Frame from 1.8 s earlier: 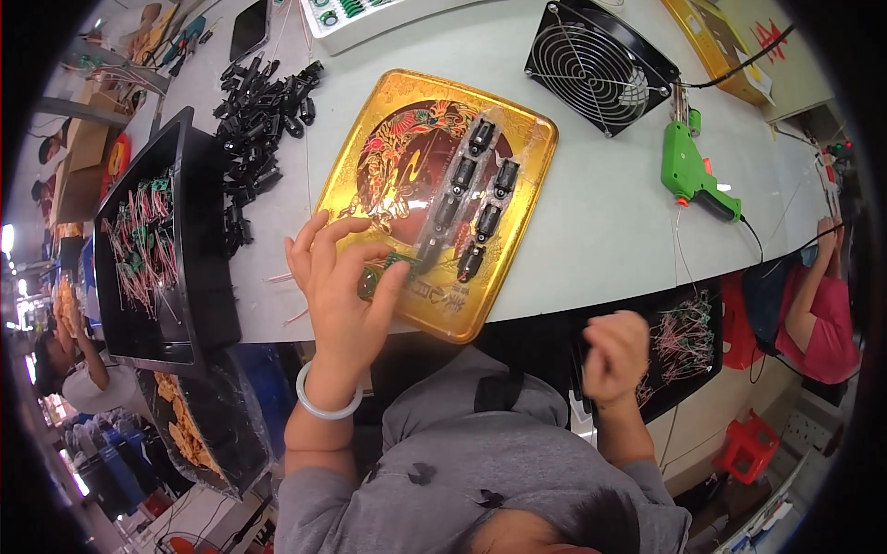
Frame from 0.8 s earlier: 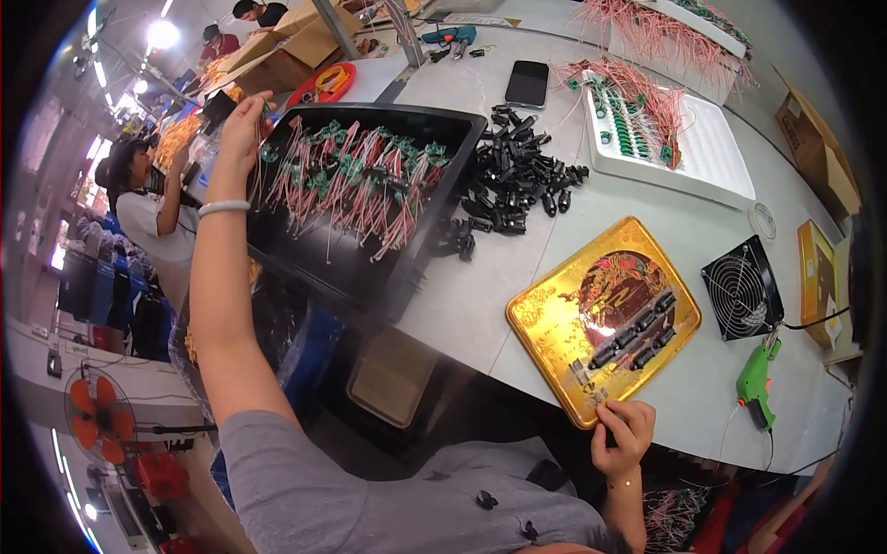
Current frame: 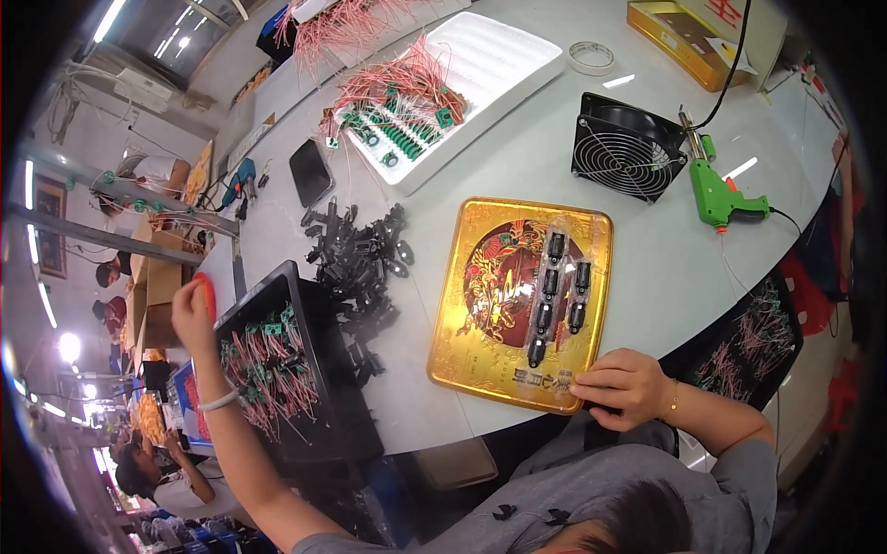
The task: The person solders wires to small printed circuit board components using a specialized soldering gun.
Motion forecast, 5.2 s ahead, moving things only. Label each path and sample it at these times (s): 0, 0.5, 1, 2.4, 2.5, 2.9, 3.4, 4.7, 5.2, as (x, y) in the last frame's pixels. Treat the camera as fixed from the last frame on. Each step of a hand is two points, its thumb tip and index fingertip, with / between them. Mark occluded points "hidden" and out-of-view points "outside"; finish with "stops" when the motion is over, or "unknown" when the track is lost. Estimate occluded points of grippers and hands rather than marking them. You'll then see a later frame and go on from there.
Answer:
small green circuit board with wires: hidden hidden (318, 118) (296, 97) (283, 97) (398, 295) (576, 434) (431, 448) (453, 441)
thin solder wire: hidden hidden hidden hidden hidden hidden (746, 316) (787, 180) (752, 308)
left hand: (203, 288)/(202, 283) (322, 146)/(311, 150) (305, 113)/(301, 114) (299, 101)/(295, 101) (277, 96)/(274, 94) (414, 308)/(390, 259) (579, 441)/(549, 418) (429, 449)/(421, 443) (455, 443)/(443, 440)
right hand: (598, 405)/(579, 391) (603, 403)/(594, 392) (604, 407)/(596, 395) (607, 403)/(597, 389) (605, 404)/(596, 391) (608, 393)/(598, 378) (587, 433)/(581, 425) (791, 205)/(794, 209) (774, 277)/(777, 288)

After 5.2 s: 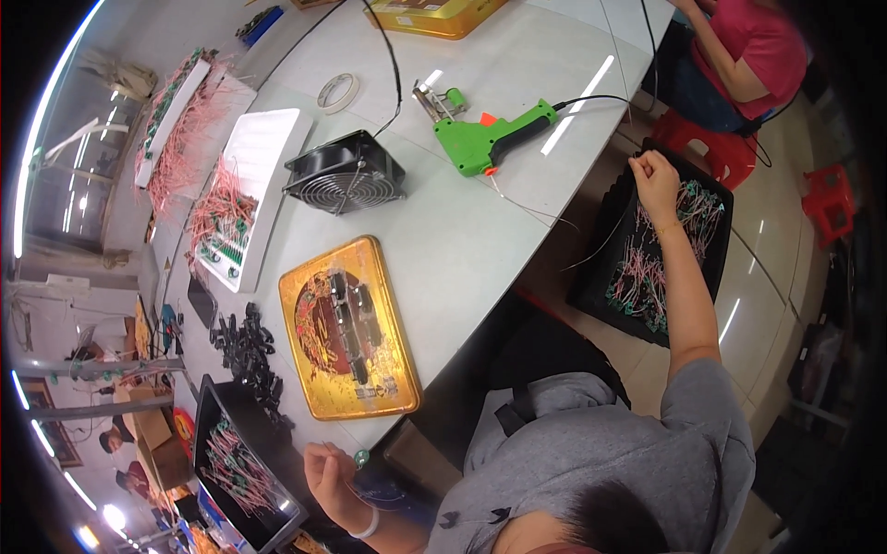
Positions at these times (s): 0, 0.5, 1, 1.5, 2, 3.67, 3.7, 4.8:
green soldering gun: (468, 144) (468, 144) (468, 144) (469, 145) (554, 127) (435, 306) (432, 308) (481, 322)
small green circuit board with wires: (334, 458) (339, 455) (337, 454) (338, 450) (318, 413) (303, 421) (301, 419) (364, 394)
thin solder wire: (624, 208) (591, 253) (576, 206) (556, 172) hidden hidden hidden hidden
left hand: (330, 459)/(330, 459) (338, 456)/(337, 458) (334, 454)/(334, 457) (337, 444)/(338, 449) (317, 403)/(320, 407) (311, 403)/(309, 407) (307, 404)/(305, 408) (371, 378)/(369, 379)
right hand: (632, 162)/(645, 170) (567, 284)/(567, 283) (572, 240)/(585, 216) (529, 148)/(493, 112) (565, 148)/(552, 101) (478, 352)/(436, 332) (476, 355)/(433, 335) (516, 359)/(484, 331)

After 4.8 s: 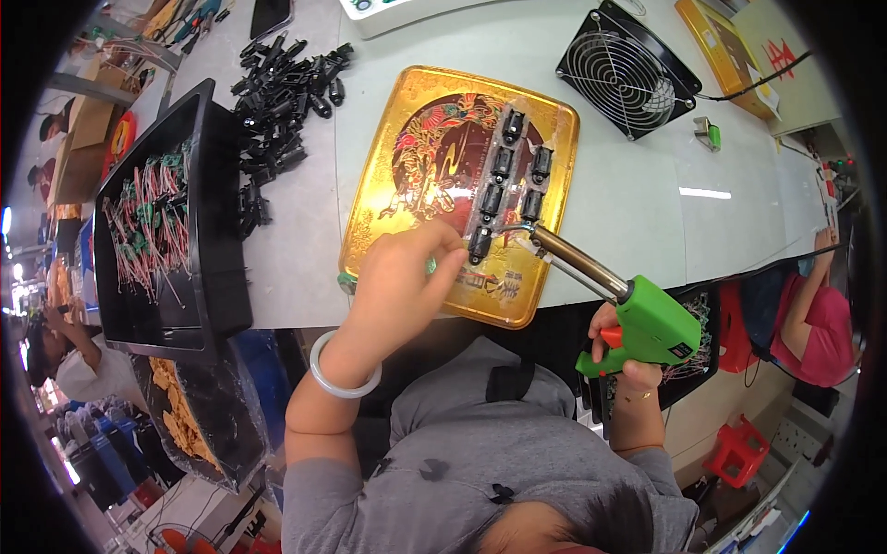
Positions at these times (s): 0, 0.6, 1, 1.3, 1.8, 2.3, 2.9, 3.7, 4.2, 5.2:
green soldering gun: (651, 321) (640, 313) (638, 311) (634, 310) (628, 318) (632, 320) (645, 324) (618, 283) (606, 312) (642, 315)
small green circuit board with wires: (431, 265) (429, 264) (430, 264) (428, 264) (427, 262) (427, 265) (429, 264) (426, 277) (395, 253) (397, 257)
left hand: (461, 256)/(454, 253) (464, 249)/(455, 251) (464, 248)/(455, 250) (463, 249)/(454, 255) (464, 250)/(454, 255) (463, 249)/(453, 254) (464, 250)/(455, 252) (463, 284)/(456, 270) (432, 280)/(439, 271) (450, 278)/(444, 279)
right hand: (631, 369)/(603, 314) (623, 360)/(599, 324) (622, 355)/(599, 321) (620, 352)/(595, 336) (611, 358)/(588, 346) (616, 364)/(587, 341) (624, 367)/(591, 329) (601, 342)/(554, 296) (576, 365)/(550, 302) (649, 353)/(594, 335)

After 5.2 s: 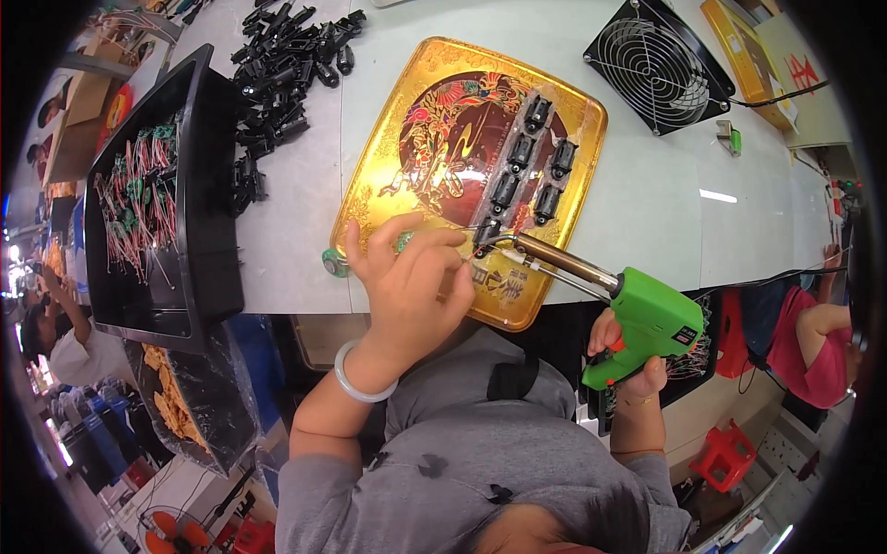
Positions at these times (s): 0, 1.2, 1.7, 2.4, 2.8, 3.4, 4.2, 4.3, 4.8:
green soldering gun: (651, 316) (640, 329) (637, 334) (645, 328) (645, 325) (641, 323) (654, 267) (649, 245) (647, 236)
right hand: (664, 359)/(607, 336) (636, 372)/(602, 352) (627, 378)/(596, 357) (650, 377)/(595, 342) (654, 368)/(601, 350) (647, 364)/(601, 350) (671, 324)/(596, 277) (667, 302)/(590, 258) unknown

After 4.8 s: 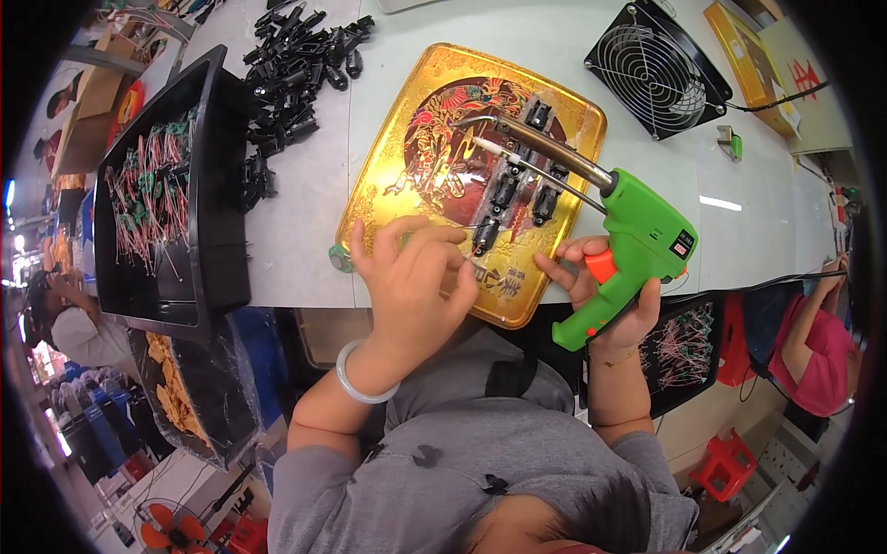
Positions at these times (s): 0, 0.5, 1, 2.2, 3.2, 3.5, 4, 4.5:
green soldering gun: (643, 238) (640, 229) (643, 232) (635, 235) (635, 244) (636, 241) (656, 242) (641, 305)
small green circuit board with wires: (405, 242) (423, 250) (272, 307) hidden hidden hidden hidden hidden
black plastic socket: (485, 235) (485, 235) (348, 305) hidden hidden hidden hidden hidden
small green circuit board with wires: hidden hidden hidden hidden outside hidden (249, 119) (478, 335)
left hand: (462, 268)/(456, 267) (419, 257)/(396, 240) (241, 301)/(243, 283) (260, 51)/(259, 46) outside unknown

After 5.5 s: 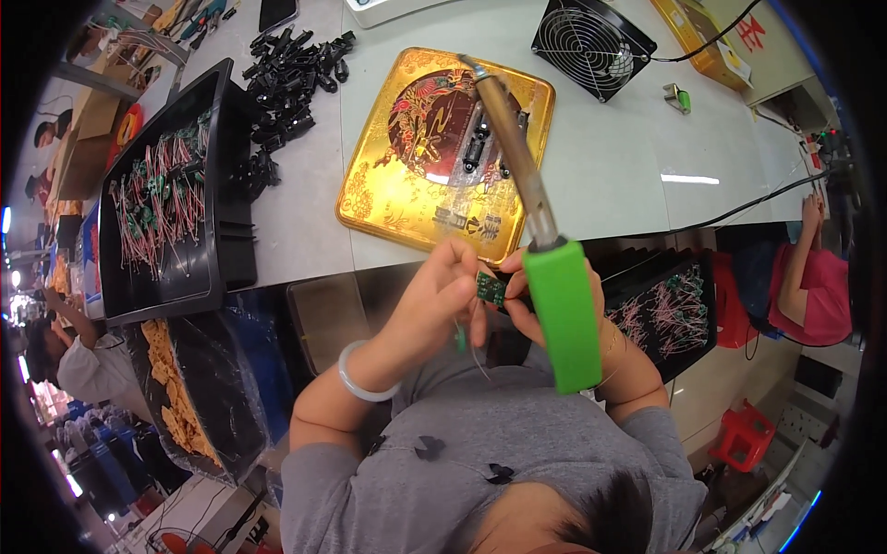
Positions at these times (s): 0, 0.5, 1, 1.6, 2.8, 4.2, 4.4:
green soldering gun: (563, 307) (496, 365) (487, 358) (608, 219) (619, 226) (641, 257) (638, 256)
small green circuit board with wires: (489, 289) hidden hidden hidden (458, 203) (451, 213) (451, 213)
left hand: (467, 278)/(479, 287) (483, 309)/(480, 291) (467, 319)/(457, 319) (387, 135)/(381, 132) (475, 205)/(472, 198) (472, 201)/(462, 200) (472, 203)/(462, 202)
right hand: (506, 302)/(511, 276) (497, 330)/(488, 308) (496, 322)/(481, 301) (559, 275)/(564, 211) (578, 285)/(576, 228) (623, 298)/(601, 276) (621, 295)/(600, 278)

